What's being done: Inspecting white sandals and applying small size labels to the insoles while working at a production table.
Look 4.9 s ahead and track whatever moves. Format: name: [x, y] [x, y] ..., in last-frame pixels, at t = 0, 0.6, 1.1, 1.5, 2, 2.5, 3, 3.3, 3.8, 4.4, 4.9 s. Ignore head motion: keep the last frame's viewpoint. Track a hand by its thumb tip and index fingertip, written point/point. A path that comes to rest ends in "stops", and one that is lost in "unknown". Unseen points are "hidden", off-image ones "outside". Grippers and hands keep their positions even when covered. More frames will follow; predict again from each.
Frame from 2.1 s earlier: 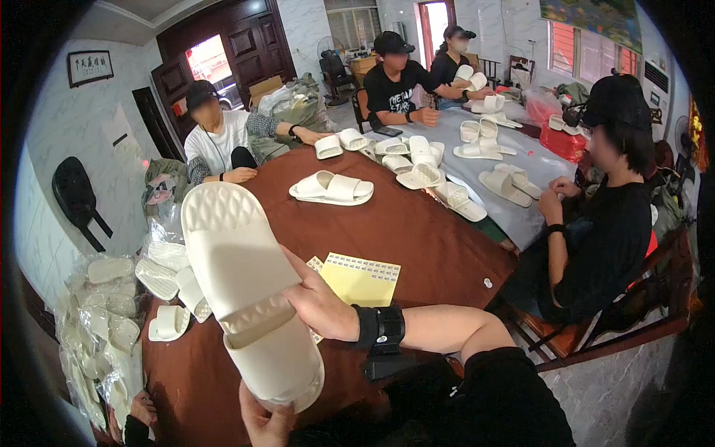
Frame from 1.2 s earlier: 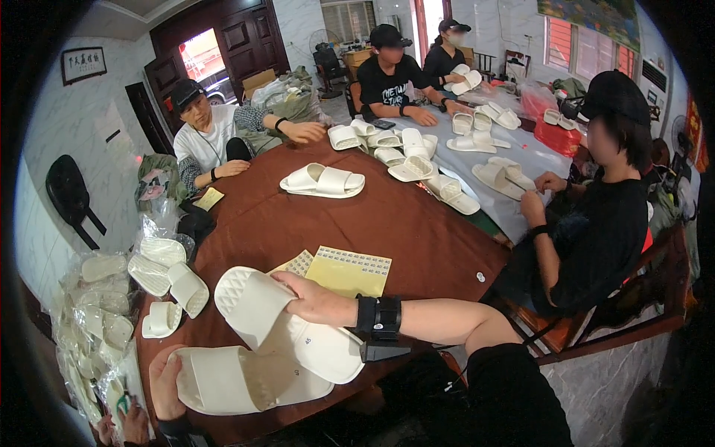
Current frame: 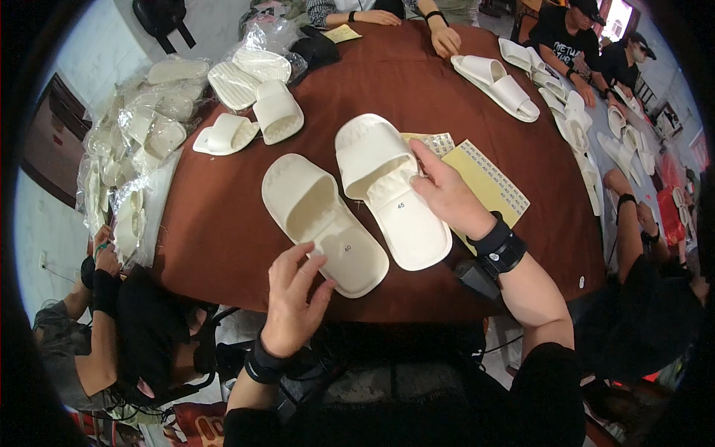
left hand: [323, 283]/[320, 256] [402, 301]/[411, 279] [401, 301]/[408, 278] [403, 287]/[409, 261] [401, 289]/[409, 259] unknown
right hand: [413, 180]/[409, 149] [419, 199]/[407, 187] [413, 205]/[401, 194] [415, 206]/[397, 193] [416, 208]/[395, 194] [415, 207]/[393, 195] [413, 204]/[394, 193] [408, 203]/[394, 190] [403, 199]/[392, 187] [423, 199]/[408, 184] [420, 200]/[407, 188]

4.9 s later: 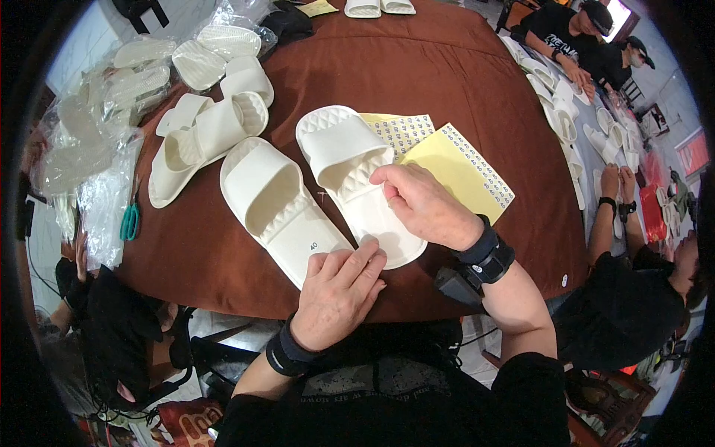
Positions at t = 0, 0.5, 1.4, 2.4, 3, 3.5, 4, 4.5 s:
right hand: [395, 190]/[381, 177] [395, 190]/[384, 175] [387, 188]/[383, 171] [379, 188]/[373, 173] [388, 196]/[380, 185] [378, 187]/[373, 179] stops

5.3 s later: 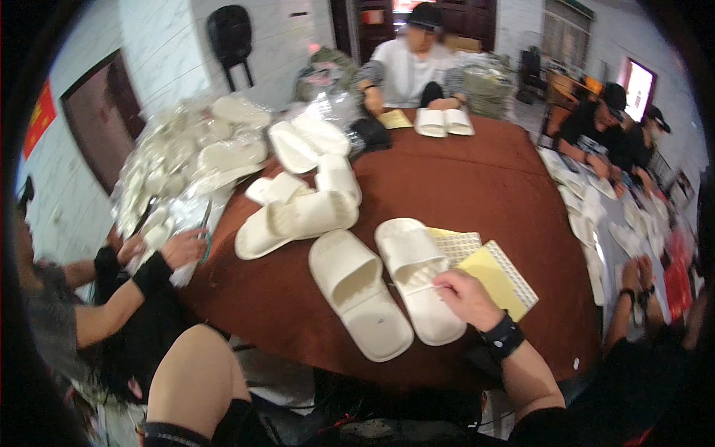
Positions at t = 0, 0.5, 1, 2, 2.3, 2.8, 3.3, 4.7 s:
white slide sandal: [359, 294] [359, 294] [359, 294] [359, 294] [359, 294] [356, 295] [354, 290] [324, 305]
white slide sandal: [418, 279] [418, 279] [418, 279] [418, 279] [418, 279] [418, 279] [436, 244] [384, 300]
right hand: [441, 288]/[438, 284] [440, 289]/[437, 282] [457, 280]/[453, 273] unknown

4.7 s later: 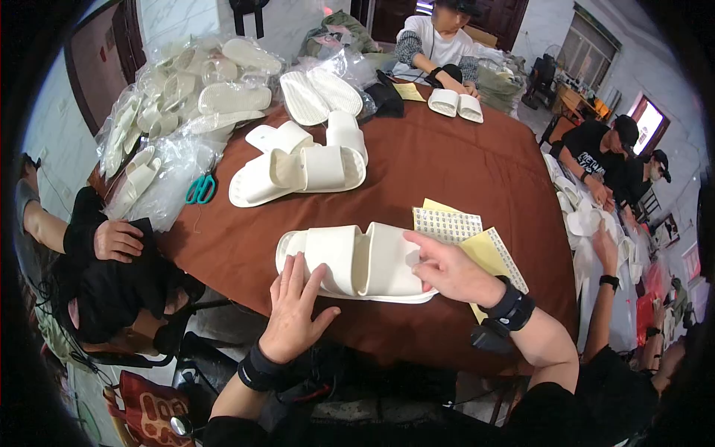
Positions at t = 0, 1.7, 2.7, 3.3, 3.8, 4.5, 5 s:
white slide sandal: [327, 261] [534, 192] stops
white slide sandal: [391, 264] [548, 210] stops
white slide sandal: [269, 177] [279, 172] [339, 151] [473, 250] [476, 275] [448, 266] [444, 262]
white slide sandal: [324, 168] [324, 168] [324, 168] [324, 168] [338, 197] [384, 225] [373, 234]
left hand: [332, 312]/[322, 267] [271, 173]/[249, 156] [279, 167]/[293, 79] [385, 214]/[392, 151] [331, 210]/[324, 206] [381, 242]/[384, 225] [349, 274]/[351, 250]
right hand: [415, 269]/[406, 234] [549, 236]/[543, 227] [515, 268]/[509, 240] [483, 256]/[472, 237] [485, 277]/[475, 262] [454, 276]/[443, 253] [452, 276]/[440, 242]

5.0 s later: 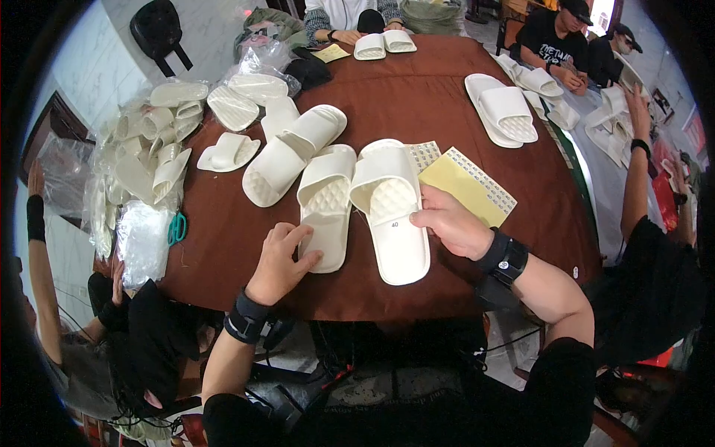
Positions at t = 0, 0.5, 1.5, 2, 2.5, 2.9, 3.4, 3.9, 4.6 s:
white slide sandal: [390, 210] [379, 202] stops
white slide sandal: [325, 208] [322, 228] stops
yellow size label sheet: [469, 188] [469, 188] [440, 194] [444, 201] [425, 207] stops
left hand: [317, 255]/[310, 231] [328, 283]/[321, 259] [320, 280]/[314, 265] unknown
right hand: [413, 220]/[391, 189] [400, 205]/[387, 183] [449, 219]/[442, 181] [458, 228]/[449, 192] [424, 235]/[420, 196] [451, 174]/[446, 164] [451, 198]/[439, 190] stops

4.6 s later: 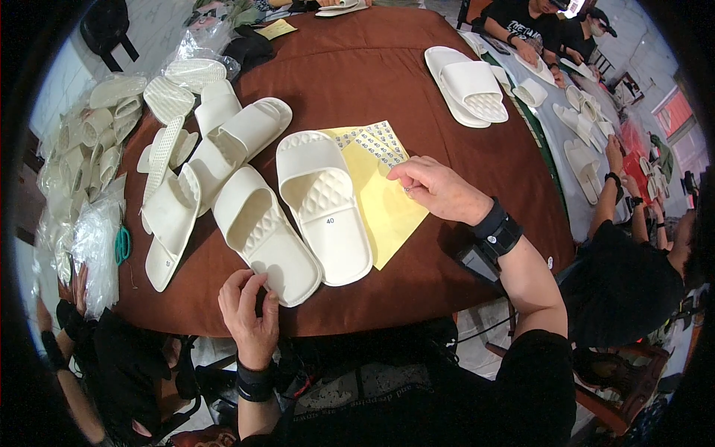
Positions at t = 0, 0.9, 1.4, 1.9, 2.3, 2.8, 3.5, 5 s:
left hand: [266, 294]/[260, 279] [266, 294]/[259, 279] [275, 291]/[265, 274] [283, 290]/[270, 273] [284, 289]/[274, 268] [284, 290]/[282, 263] [278, 293]/[272, 268] [258, 276]/[253, 257]
right hand: [410, 188]/[394, 177] [421, 186]/[406, 171] [367, 204]/[330, 198] [281, 245]/[269, 251] [274, 250]/[265, 254] [280, 236]/[266, 244] [307, 244]/[281, 247] [282, 240]/[282, 234]

